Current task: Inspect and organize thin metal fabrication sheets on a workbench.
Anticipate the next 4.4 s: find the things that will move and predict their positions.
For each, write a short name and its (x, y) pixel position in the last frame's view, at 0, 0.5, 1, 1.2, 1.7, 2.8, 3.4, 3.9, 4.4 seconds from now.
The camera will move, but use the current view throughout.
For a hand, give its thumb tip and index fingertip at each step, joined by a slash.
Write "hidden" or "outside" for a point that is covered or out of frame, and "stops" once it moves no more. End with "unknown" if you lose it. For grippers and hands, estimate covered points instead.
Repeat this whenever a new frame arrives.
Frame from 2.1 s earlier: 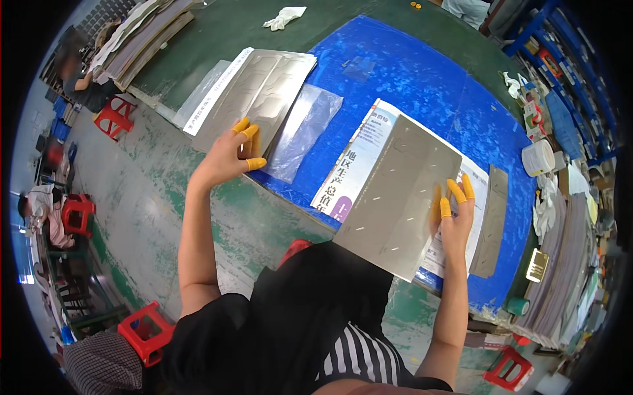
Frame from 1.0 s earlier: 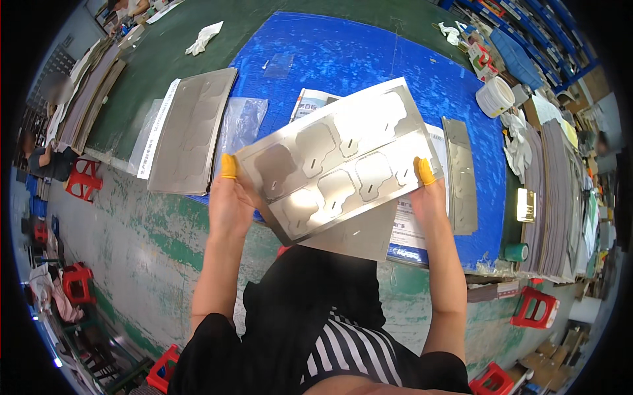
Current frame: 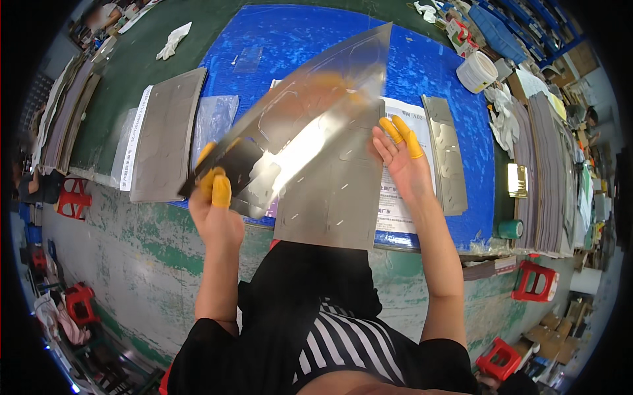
etched metal sheet with outer frame: (297, 123) (336, 168) (332, 164) (331, 163) (331, 159) (374, 109) (363, 172) (360, 146) (366, 170)
left hand: (221, 179)/(221, 161) (358, 247)/(372, 229) (352, 240)/(365, 221) (350, 242)/(364, 221) (355, 233)/(366, 212) (331, 140)/(332, 126) (353, 166)/(357, 175) (331, 153)/(330, 153) (326, 162)/(332, 171)
right hand: (414, 132)/(394, 118) (388, 146)/(388, 121) (379, 144)/(393, 110) (390, 143)/(402, 111) (391, 145)/(383, 144) (399, 157)/(396, 144) (391, 174)/(375, 170) (391, 175)/(390, 164) (418, 156)/(403, 146)

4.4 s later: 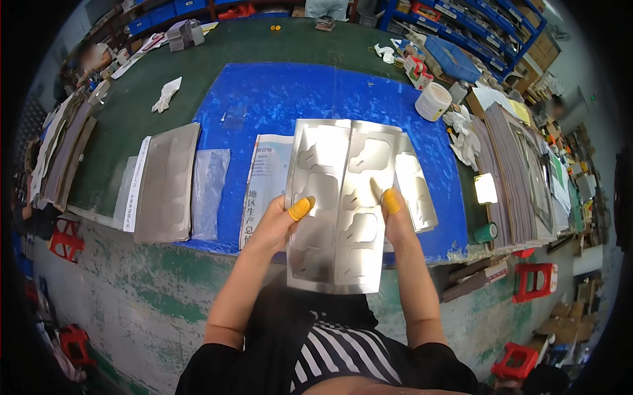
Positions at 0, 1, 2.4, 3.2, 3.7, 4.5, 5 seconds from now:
etched metal sheet with outer frame: (341, 202) (331, 229) (338, 212) (329, 220) (334, 226) (333, 228) (341, 228)
left hand: (307, 199)/(313, 206) (319, 177)/(323, 180) (305, 166)/(311, 166) (299, 172)/(296, 165) (297, 285)/(297, 289) (321, 284)/(329, 281) (321, 280)/(330, 278)
right hand: (384, 185)/(371, 179) (375, 177)/(365, 174) (377, 151)/(372, 149) (352, 276)/(347, 275) (357, 281)/(353, 280) (364, 285)/(366, 282) (359, 287)/(365, 278)

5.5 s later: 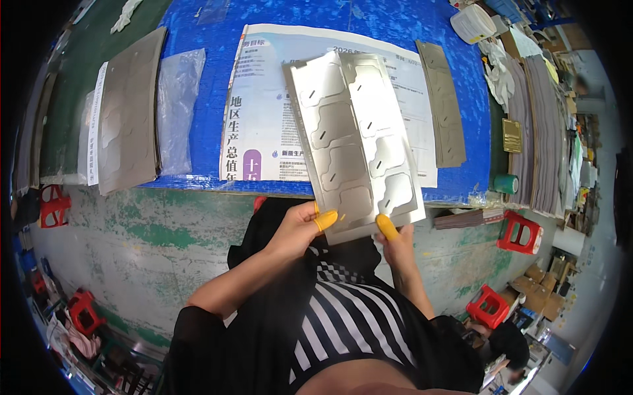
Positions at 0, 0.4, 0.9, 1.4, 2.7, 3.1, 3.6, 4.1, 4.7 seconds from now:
narrow etched metal strips: hidden hidden (330, 144) (288, 146) (326, 142) (353, 150) (293, 137) (434, 125) (440, 103)
left hand: (334, 216)/(342, 209) (332, 216)/(340, 207) (336, 215)/(348, 209) (336, 230)/(345, 215) (341, 224)/(351, 215) (345, 220)/(357, 211) (339, 234)/(346, 220) (340, 222)/(349, 206) (343, 228)/(361, 220)
right hand: (377, 218)/(382, 205) (379, 218)/(384, 210) (401, 229)/(392, 234) (311, 208)/(316, 186) (353, 190)/(359, 170) (385, 163)/(387, 150) (330, 198)/(331, 179) (459, 136)/(458, 125) (453, 109)/(463, 102)

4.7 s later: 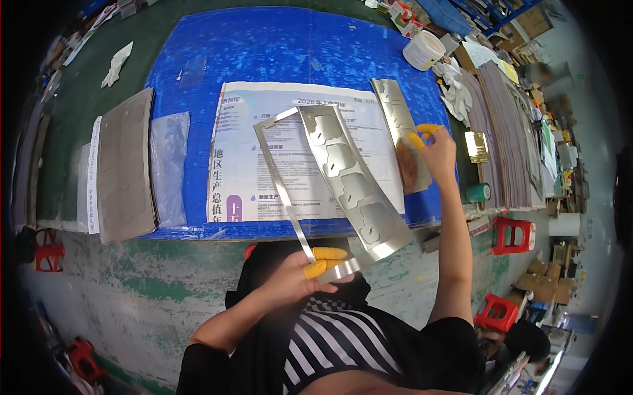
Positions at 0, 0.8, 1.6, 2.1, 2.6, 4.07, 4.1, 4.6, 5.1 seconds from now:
etched metal sheet with outer frame: (336, 183) (325, 177) (322, 193) (325, 198) (321, 192) (332, 206) (338, 204) (324, 181) (331, 163)
left hand: (325, 262)/(342, 253) (265, 242)/(269, 237) (295, 146)/(293, 137) (294, 140)/(293, 130) (301, 137)/(299, 128) (314, 142)/(315, 133) (312, 141)/(314, 132) (305, 106)/(306, 82) (319, 196)/(321, 190)
right hand: (415, 138)/(423, 130) (360, 150)/(357, 147) (349, 167)/(355, 154) (359, 162)/(361, 158) (353, 172)/(357, 168) (374, 178)/(370, 173) (381, 173)/(373, 170) (368, 183)/(357, 174) (382, 164)/(369, 155)

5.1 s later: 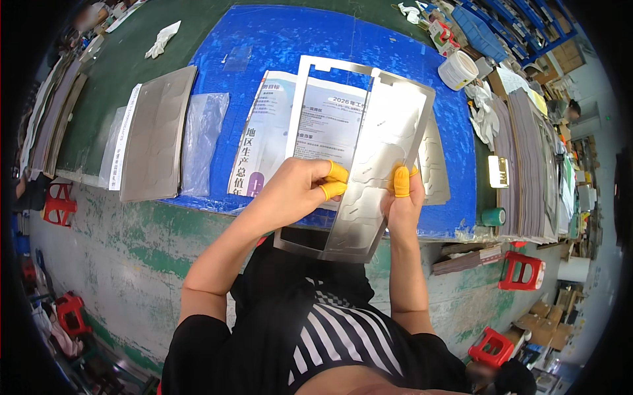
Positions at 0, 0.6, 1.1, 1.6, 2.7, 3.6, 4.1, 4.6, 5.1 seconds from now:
etched metal sheet with outer frame: (356, 160) (349, 164) (346, 160) (344, 166) (329, 168) (330, 151) (353, 74) (367, 78) (378, 93)
narrow etched metal strips: hidden hidden hidden hidden hidden (341, 151) (361, 99) (174, 129) (196, 110)
left hand: (340, 188)/(343, 183) (333, 181)/(333, 176) (336, 185)/(337, 180) (327, 182)/(327, 175) (352, 193)/(346, 181) (327, 166)/(335, 157) (336, 179)/(344, 154) (198, 132)/(202, 117) (186, 125)/(192, 90)
right hand: (403, 169)/(392, 159) (386, 171)/(380, 173) (380, 166)/(372, 167) (384, 176)/(377, 174) (377, 169)/(372, 178) (384, 152)/(377, 166) (422, 87)/(409, 96) (455, 56)/(438, 54) (457, 57)/(431, 49)

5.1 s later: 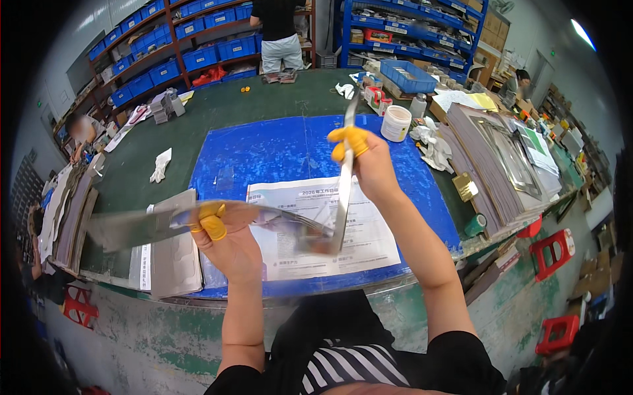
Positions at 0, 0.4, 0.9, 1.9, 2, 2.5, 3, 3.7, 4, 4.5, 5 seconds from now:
etched metal sheet with outer frame: (344, 173) (338, 147) (505, 152) (505, 152) (505, 152) (505, 152) hidden hidden hidden hidden hidden
narrow etched metal strips: (208, 219) (182, 206) (249, 213) (336, 219) (347, 222) (394, 199) (390, 198) (379, 200) stops
shiny etched metal sheet: (175, 255) (175, 255) (175, 255) (175, 255) (175, 255) (175, 255) (175, 255) (175, 249) (175, 247) (235, 201) (279, 230)
left hand: (204, 227)/(204, 208) (171, 221)/(173, 199) (228, 218)/(234, 210) (325, 226)/(328, 221) (337, 233)/(341, 227) (352, 248)/(354, 236) (356, 249)/(359, 239) (209, 285)/(181, 268) (189, 276)/(186, 272) (156, 269)/(168, 253) (206, 264)/(228, 249)
right hand: (358, 127)/(341, 131) (392, 122)/(375, 124) (536, 83)/(532, 81) (372, 216)/(366, 204) (364, 227)/(360, 218) (404, 189)/(403, 185) (404, 191)/(403, 183) (392, 185)/(387, 177) (371, 196)/(363, 190) (330, 201)/(316, 196) (337, 203)/(332, 194)

